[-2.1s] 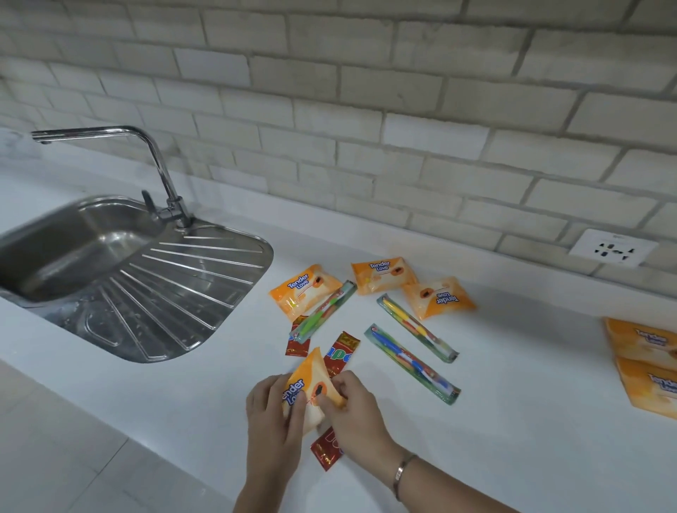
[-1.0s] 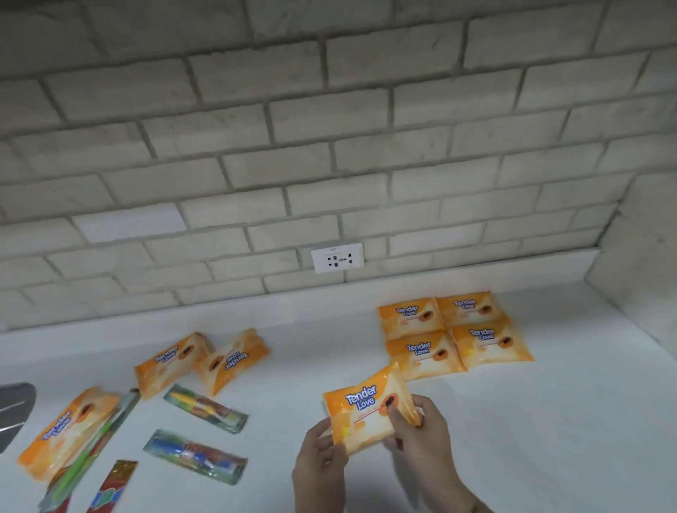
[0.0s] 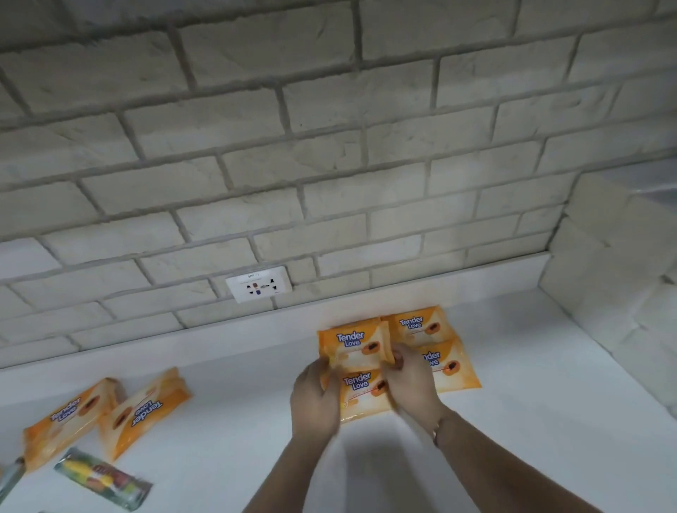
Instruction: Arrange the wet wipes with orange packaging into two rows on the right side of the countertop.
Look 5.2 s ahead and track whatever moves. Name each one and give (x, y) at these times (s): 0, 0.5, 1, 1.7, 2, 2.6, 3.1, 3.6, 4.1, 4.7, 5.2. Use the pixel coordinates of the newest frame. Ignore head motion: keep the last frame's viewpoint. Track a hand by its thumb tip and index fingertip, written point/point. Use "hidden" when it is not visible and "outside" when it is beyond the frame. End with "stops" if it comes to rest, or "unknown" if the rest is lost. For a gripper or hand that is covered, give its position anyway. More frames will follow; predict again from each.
orange wet wipes pack: (144, 413) (144, 413) (144, 413) (144, 413) (144, 413) (144, 413) (144, 413) (144, 413) (148, 407) (177, 431) (207, 474)
left hand: (335, 363)/(337, 360) (346, 387)/(336, 364) (364, 396)/(344, 362) (364, 407)/(352, 378) (368, 411)/(359, 386) (360, 407)/(348, 386) (322, 448)/(319, 428) (170, 487)/(176, 479) (134, 433)/(126, 403) (167, 464)/(159, 431) (168, 482)/(182, 477)
right hand: (384, 361)/(377, 354) (400, 383)/(404, 366) (393, 378)/(397, 364) (387, 378)/(397, 360) (394, 380)/(402, 365) (398, 392)/(398, 378) (352, 461)/(347, 442) (205, 512)/(194, 493) (184, 508)/(184, 496) (188, 496)/(190, 487) outside/(189, 465)

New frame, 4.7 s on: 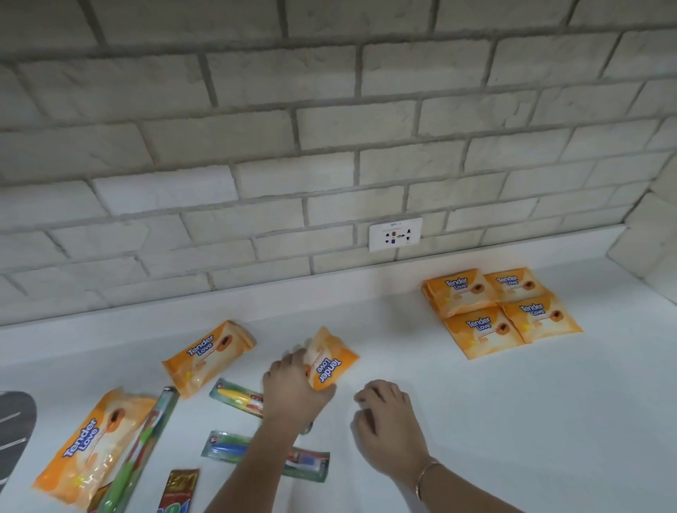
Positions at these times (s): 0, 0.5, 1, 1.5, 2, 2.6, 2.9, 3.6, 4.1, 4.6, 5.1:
orange wet wipes pack: (324, 364) (387, 391) (431, 385) (525, 349) (556, 312) (519, 282) stops
left hand: (337, 387)/(311, 362) (360, 395)/(373, 391) (420, 376)/(407, 367) (508, 364)/(512, 349) (541, 319)/(543, 309) (534, 305)/(514, 289) (533, 310)/(510, 291) (527, 325)/(518, 319) (491, 378)/(483, 365) (369, 445)/(366, 425) (165, 475)/(168, 458)
right hand: (364, 412)/(358, 407) (386, 416)/(382, 380) (466, 393)/(469, 360) (576, 359)/(579, 345) (602, 317)/(599, 304) (564, 309)/(558, 292) (560, 307)/(550, 292) (574, 339)/(569, 321) (540, 399)/(527, 376) (424, 432)/(415, 407) (326, 451)/(316, 434)

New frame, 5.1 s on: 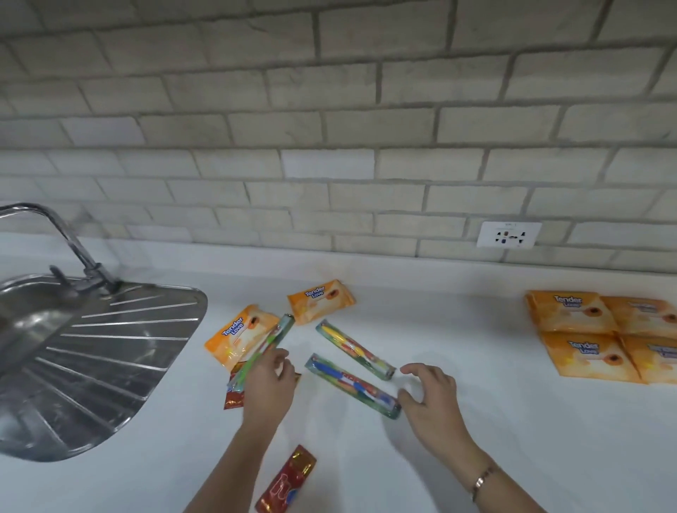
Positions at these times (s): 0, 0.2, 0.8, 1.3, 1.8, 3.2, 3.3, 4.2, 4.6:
orange wet wipes pack: (241, 335) (242, 329) (240, 325) (357, 331) (483, 351) (600, 350) stops
left hand: (285, 363)/(287, 354) (252, 346)/(241, 334) (254, 336)/(218, 318) (373, 358)/(348, 310) (490, 371)/(451, 321) (582, 377)/(574, 354) (582, 379)/(569, 355) (540, 366)/(537, 356) (461, 364)/(467, 357)
right hand: (404, 391)/(399, 373) (410, 382)/(405, 363) (416, 387)/(410, 367) (411, 350)/(410, 344) (509, 362)/(505, 359) (627, 392)/(630, 373) (631, 390)/(631, 372) (607, 401)/(623, 375) (521, 387)/(520, 363)

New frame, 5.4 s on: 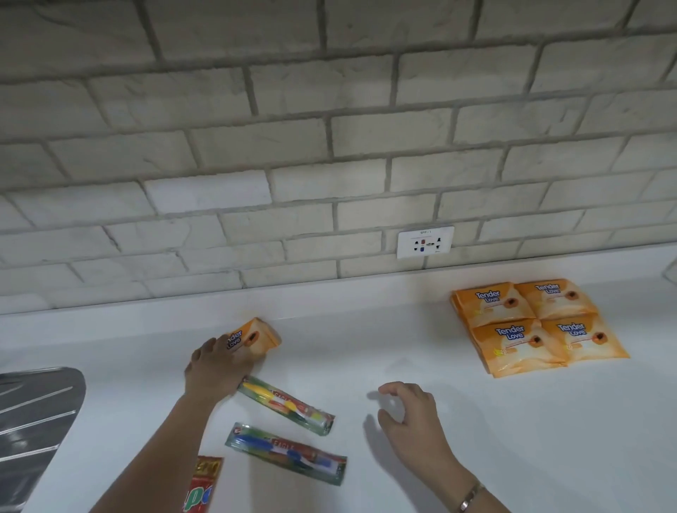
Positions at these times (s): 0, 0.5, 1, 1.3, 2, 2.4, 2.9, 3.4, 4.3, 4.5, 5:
orange wet wipes pack: (241, 344) (245, 344) (322, 348) (394, 381) (527, 377) (587, 373) (612, 343) (592, 333) (587, 328) stops
left hand: (257, 355)/(230, 345) (257, 354)/(223, 345) (335, 378)/(298, 344) (412, 421)/(376, 362) (514, 394)/(501, 394) (566, 398)/(571, 387) (585, 353)/(589, 348) (601, 387)/(583, 362) (556, 388)/(549, 369) (505, 405)/(506, 387) (388, 447)/(379, 424)
right hand: (382, 411)/(376, 397) (395, 418)/(387, 402) (396, 390)/(393, 381) (419, 374)/(414, 366) (566, 375)/(569, 366) (636, 387)/(634, 372) (653, 359)/(644, 342) (622, 373)/(629, 351) (635, 374)/(632, 352) (633, 389)/(628, 366) (450, 478)/(438, 459)

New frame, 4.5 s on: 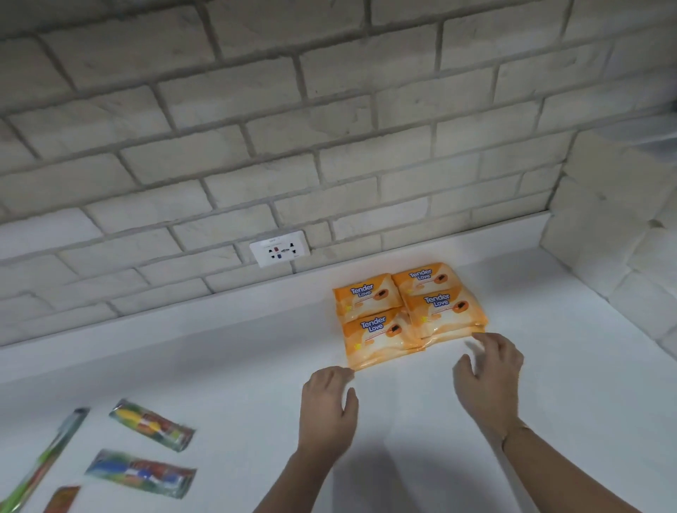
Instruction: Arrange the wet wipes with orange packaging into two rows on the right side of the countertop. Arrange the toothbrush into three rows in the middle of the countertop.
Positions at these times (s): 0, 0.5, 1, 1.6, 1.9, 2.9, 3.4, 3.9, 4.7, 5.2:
packaged yellow toothbrush: (151, 424) (151, 424) (177, 415) (211, 392) (222, 367) (243, 325) stops
packaged blue toothbrush: (141, 473) (141, 473) (141, 473) (141, 473) (141, 473) (141, 473) (141, 473) (155, 468) (241, 355) (237, 344)
left hand: (344, 399)/(350, 381) (229, 455)/(228, 434) (197, 440)/(195, 418) (224, 391)/(223, 378) (221, 357)/(227, 349) (230, 356)/(229, 348) (187, 422)/(199, 413) (137, 479)/(131, 469) (219, 375)/(218, 353) (218, 370)/(214, 358)
right hand: (465, 366)/(466, 344) (282, 478)/(271, 461) (256, 471)/(249, 455) (244, 422)/(238, 393) (248, 393)/(243, 384) (271, 353)/(281, 338) (229, 431)/(233, 414) (185, 499)/(166, 478) (265, 373)/(275, 354) (263, 364)/(270, 346)

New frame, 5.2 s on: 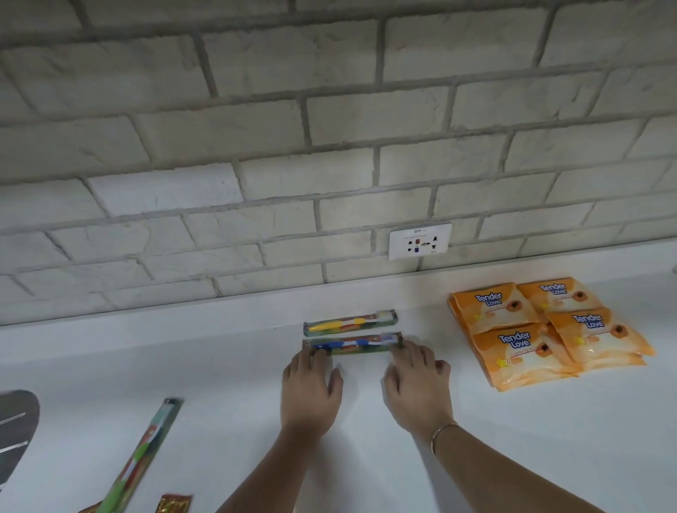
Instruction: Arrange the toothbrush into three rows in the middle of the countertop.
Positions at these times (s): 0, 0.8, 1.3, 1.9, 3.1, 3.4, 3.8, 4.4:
packaged green toothbrush: (139, 458) (139, 458) (139, 458) (139, 458) (139, 458) (139, 458) (139, 458) (123, 481)
left hand: (335, 372)/(326, 356) (340, 370)/(329, 353) (344, 370)/(329, 352) (343, 371)/(329, 355) (341, 371)/(325, 352) (339, 370)/(325, 352) (298, 377)/(297, 369) (192, 441)/(158, 439)
right hand: (393, 371)/(392, 350) (388, 371)/(395, 348) (387, 370)/(395, 347) (389, 371)/(396, 349) (388, 370)/(396, 346) (389, 371)/(396, 345) (391, 379)/(391, 365) (393, 388)/(391, 379)

